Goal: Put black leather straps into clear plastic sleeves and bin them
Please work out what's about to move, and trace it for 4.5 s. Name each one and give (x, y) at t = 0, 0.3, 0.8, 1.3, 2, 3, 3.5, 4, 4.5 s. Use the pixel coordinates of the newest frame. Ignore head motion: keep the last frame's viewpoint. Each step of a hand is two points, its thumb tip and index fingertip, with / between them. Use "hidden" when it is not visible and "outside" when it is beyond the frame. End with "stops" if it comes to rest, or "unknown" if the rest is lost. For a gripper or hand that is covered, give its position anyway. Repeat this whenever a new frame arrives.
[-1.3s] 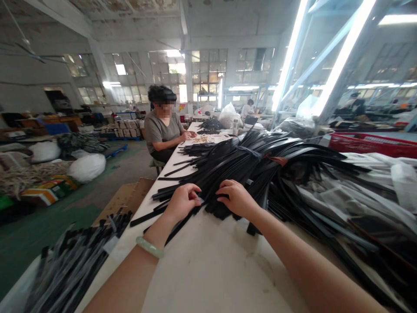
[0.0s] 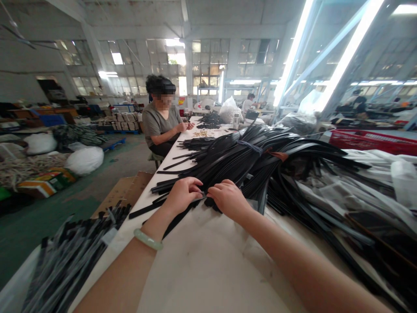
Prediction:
black leather strap: (206, 193) (208, 190) (210, 188) (205, 193) (205, 188) (201, 188) (200, 194) (197, 190) (200, 190)
clear plastic sleeve: (199, 198) (196, 194) (199, 192) (152, 208) (145, 196) (147, 198) (151, 199) (191, 190) (195, 189)
left hand: (202, 196)/(204, 187) (198, 194)/(202, 187) (199, 193)/(204, 187) (201, 201)/(200, 193) (191, 184)/(183, 190) (191, 184)/(185, 190) (195, 188)/(190, 194) (188, 190)/(184, 191) (186, 188)/(185, 188)
right hand: (207, 195)/(212, 199) (216, 189)/(218, 190) (218, 188)/(219, 189) (209, 195)/(214, 198) (211, 192)/(216, 191) (206, 195)/(207, 191) (205, 195)/(207, 194) (213, 188)/(211, 190) (215, 187)/(219, 194)

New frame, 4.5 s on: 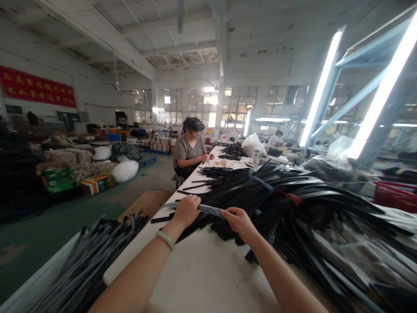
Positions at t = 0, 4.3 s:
left hand: (199, 206)/(198, 206) (176, 240)/(170, 242)
right hand: (222, 210)/(224, 218) (223, 220)/(222, 218)

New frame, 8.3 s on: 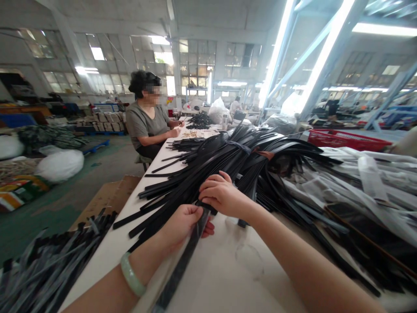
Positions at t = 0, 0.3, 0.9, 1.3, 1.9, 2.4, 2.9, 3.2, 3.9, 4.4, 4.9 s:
clear plastic sleeve: (180, 265) (173, 252) (238, 182) (202, 168) (122, 216) (102, 221) (104, 220) (105, 219) (121, 214) (128, 211) (135, 211)
black leather strap: (201, 224) (188, 222) (252, 172) (232, 164) (214, 188) (245, 190) (195, 209) (191, 203) (199, 197) (193, 201) (191, 203)
left hand: (207, 206)/(209, 219) (197, 195)/(199, 208) (193, 240)/(188, 255) (138, 179)/(139, 177) (193, 204)/(187, 195) (180, 197)/(175, 196) unknown
right hand: (203, 200)/(204, 200) (193, 195)/(201, 205) (293, 142)/(295, 156) unknown

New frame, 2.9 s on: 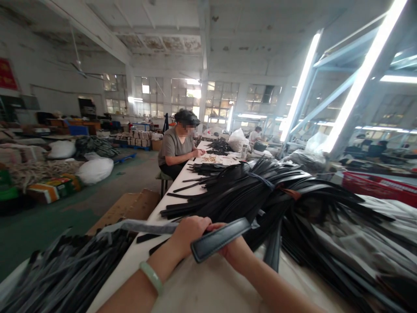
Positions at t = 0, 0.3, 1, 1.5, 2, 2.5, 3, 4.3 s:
clear plastic sleeve: (140, 228) (141, 228) (153, 226) (159, 224) (164, 226) (160, 227) (176, 224) hidden
black leather strap: (218, 237) (214, 230) (223, 225) (217, 229) (215, 230) (206, 231) (188, 223) hidden
right hand: (214, 226)/(212, 230) (223, 218)/(224, 228) (228, 213)/(224, 227) (226, 214)/(224, 226) (222, 215)/(220, 227) (211, 229)/(208, 228) (224, 221)/(222, 218) (232, 224)/(224, 224)

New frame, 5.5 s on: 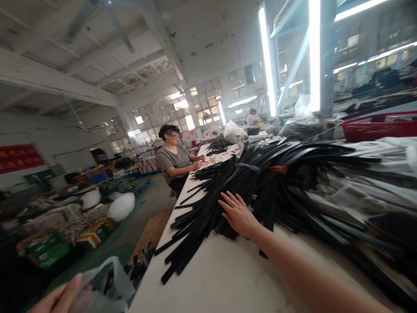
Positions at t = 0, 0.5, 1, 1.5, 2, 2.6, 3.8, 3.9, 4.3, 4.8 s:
clear plastic sleeve: hidden (212, 226) (199, 228) (206, 229) (189, 273) (190, 279) (198, 277) (200, 269) (202, 256) (188, 262)
black leather strap: hidden hidden hidden hidden hidden hidden (218, 219) (217, 223) (211, 227) (208, 221)
right hand: (225, 213)/(218, 201) (211, 221)/(212, 205) (217, 208)/(218, 213) (226, 203)/(230, 207) (217, 228)/(210, 213) (223, 222)/(221, 224) (225, 214)/(229, 216) (222, 220)/(227, 222) (214, 225)/(219, 226) (214, 216)/(214, 214)

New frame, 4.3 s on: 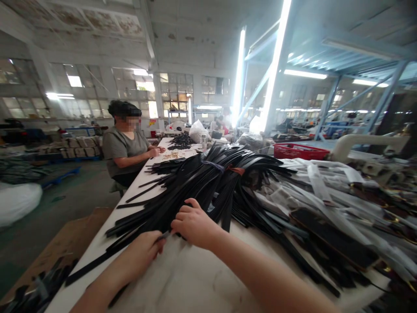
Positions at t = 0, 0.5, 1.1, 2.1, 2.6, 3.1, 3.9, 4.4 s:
clear plastic sleeve: (151, 274) (127, 288) (92, 287) (103, 254) (91, 258) (91, 245) (88, 257) (100, 256)
black leather strap: (168, 233) (165, 225) (151, 231) (173, 228) (168, 234) (218, 245) (173, 244) (175, 247)
left hand: (167, 239)/(164, 248) (151, 229)/(150, 234) (139, 217)/(134, 229) (163, 235)/(169, 215) (162, 235)/(168, 216) (160, 235)/(168, 217) (168, 243)/(172, 217) (171, 244)/(176, 220)
right hand: (174, 230)/(178, 230) (176, 219)/(175, 216) (162, 232)/(172, 243) (166, 239)/(164, 245) (165, 241)/(163, 246) (167, 240)/(168, 247) (167, 257)/(176, 259) (170, 257)/(182, 262)

